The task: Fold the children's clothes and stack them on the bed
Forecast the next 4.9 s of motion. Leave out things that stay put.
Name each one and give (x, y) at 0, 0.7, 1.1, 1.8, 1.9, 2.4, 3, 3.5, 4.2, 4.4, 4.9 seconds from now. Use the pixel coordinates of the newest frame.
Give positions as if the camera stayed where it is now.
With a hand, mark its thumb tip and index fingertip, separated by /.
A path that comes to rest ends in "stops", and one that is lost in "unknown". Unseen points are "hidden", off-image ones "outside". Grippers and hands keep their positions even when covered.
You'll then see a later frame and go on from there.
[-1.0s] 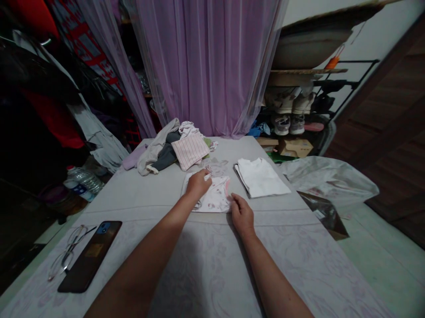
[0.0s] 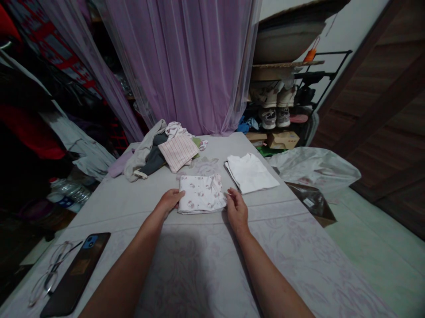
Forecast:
white printed shirt with pink collar: (201, 193) (204, 168) (204, 206) (198, 200) (196, 204) (196, 204) (196, 206) (196, 204) (225, 171) (243, 156) (253, 171)
left hand: (187, 191)/(184, 193) (204, 183)/(207, 175) (198, 216)/(198, 217) (181, 193)/(178, 182) (178, 196)/(175, 186) (196, 212)/(191, 197) (192, 199)/(185, 184) (176, 197)/(176, 194) (214, 170)/(198, 160) (234, 164)/(223, 151) (246, 182)/(244, 174)
right hand: (228, 196)/(229, 189) (237, 194)/(234, 188) (232, 197)/(232, 190) (218, 208)/(217, 204) (219, 209)/(217, 209) (202, 211)/(202, 197) (202, 199)/(205, 185) (213, 204)/(217, 194) (246, 170)/(245, 161) (262, 158)/(266, 144) (270, 174)/(272, 164)

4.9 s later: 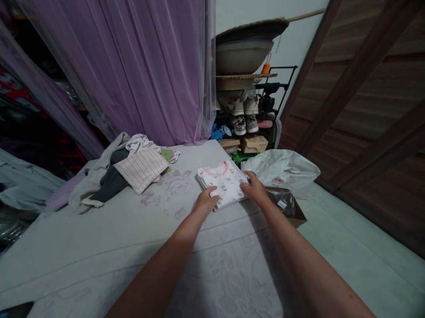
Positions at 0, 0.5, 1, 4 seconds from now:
folded plain white clothes: (226, 196) hidden hidden (221, 187)
left hand: (218, 197)/(216, 188) (226, 193)/(214, 176) (220, 202)/(211, 184) (185, 221)/(191, 215)
right hand: (242, 185)/(243, 174) (220, 177)/(222, 167) (223, 179)/(223, 173) (229, 176)/(231, 171)

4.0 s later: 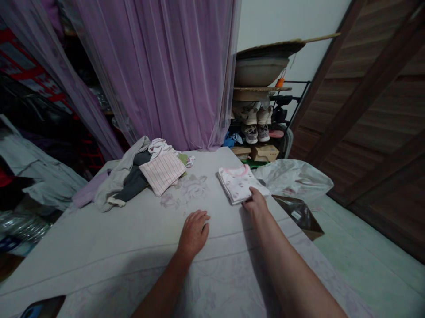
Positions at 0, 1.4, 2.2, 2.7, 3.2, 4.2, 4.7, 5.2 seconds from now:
folded pink striped garment: (162, 172) (163, 172) (173, 170) (204, 188) (210, 194) (213, 194) (212, 191) (211, 190)
left hand: (206, 225)/(211, 219) (158, 191)/(146, 187) (177, 170)/(178, 169) (207, 193)/(206, 188) (199, 197)/(197, 197) (202, 184)/(201, 185) (201, 187)/(197, 174) (199, 190)/(189, 177)
right hand: (248, 182)/(249, 178) (250, 208)/(250, 205) (250, 207)/(251, 205) (251, 206)/(251, 204) (251, 206)/(251, 204) (240, 209)/(238, 207) stops

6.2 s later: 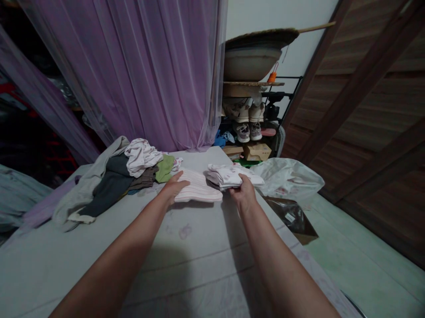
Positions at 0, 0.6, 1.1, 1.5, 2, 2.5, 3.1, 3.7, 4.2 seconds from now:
white printed shirt with pink collar: (231, 175) (224, 169) stops
folded pink striped garment: (197, 187) (192, 180) stops
white printed children's pants: (141, 156) (141, 156) (141, 156) (141, 156) (139, 154) (160, 219) (154, 236) (171, 247) (172, 241)
left hand: (192, 182)/(182, 172) (187, 181)/(181, 172) (204, 198)/(202, 185) (185, 196)/(183, 184) (146, 170)/(148, 164) (127, 233)/(127, 232) (122, 262)/(124, 265) (128, 266)/(125, 276) (119, 264)/(120, 274)
right hand: (236, 174)/(238, 170) (228, 170)/(229, 167) (233, 183)/(238, 184) (222, 206)/(224, 202) (221, 206)/(221, 203) (216, 219)/(216, 214) (183, 221)/(187, 214) (210, 218)/(212, 203) (203, 204)/(203, 204)

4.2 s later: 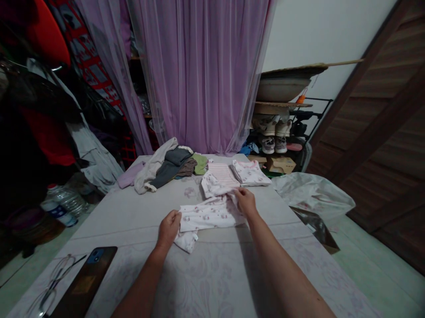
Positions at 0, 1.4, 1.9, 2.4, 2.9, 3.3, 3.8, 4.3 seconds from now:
white printed children's pants: (212, 209) (214, 215) (217, 217) (217, 222) (222, 214) (220, 216) stops
left hand: (181, 213)/(179, 221) (201, 237)/(204, 223) (194, 226)/(189, 234) (187, 207)/(185, 203) (191, 193)/(196, 182) (195, 213)/(196, 205) (159, 207)/(160, 200) unknown
right hand: (234, 191)/(233, 192) (265, 212)/(267, 209) (270, 216)/(272, 212) (244, 207)/(248, 208) (257, 200)/(263, 191) (240, 211)/(238, 201) stops

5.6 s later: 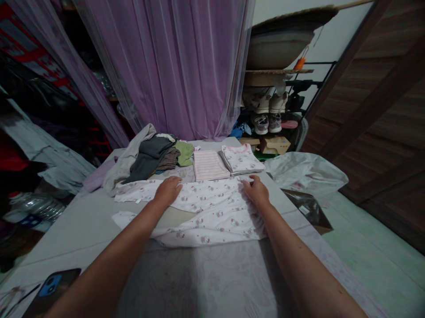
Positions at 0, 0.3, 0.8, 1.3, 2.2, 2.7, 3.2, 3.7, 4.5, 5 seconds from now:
white printed children's pants: (210, 211) (210, 211) (211, 208) (208, 209) (212, 213) (207, 217) (205, 221) stops
left hand: (180, 187)/(182, 184) (174, 186)/(172, 184) (181, 192)/(183, 181) (195, 214)/(196, 200) (163, 258)/(173, 252) (119, 262)/(135, 251) (78, 294)/(103, 273) outside/(103, 291) (137, 296)/(147, 287) (162, 276)/(169, 256)
right hand: (244, 180)/(249, 177) (245, 181)/(248, 183) (245, 185)/(248, 179) (225, 190)/(222, 185) (236, 247)/(229, 244) (240, 254)/(231, 251) (242, 257)/(234, 256) (234, 247)/(235, 251) (211, 266)/(211, 263) (181, 267)/(176, 256)

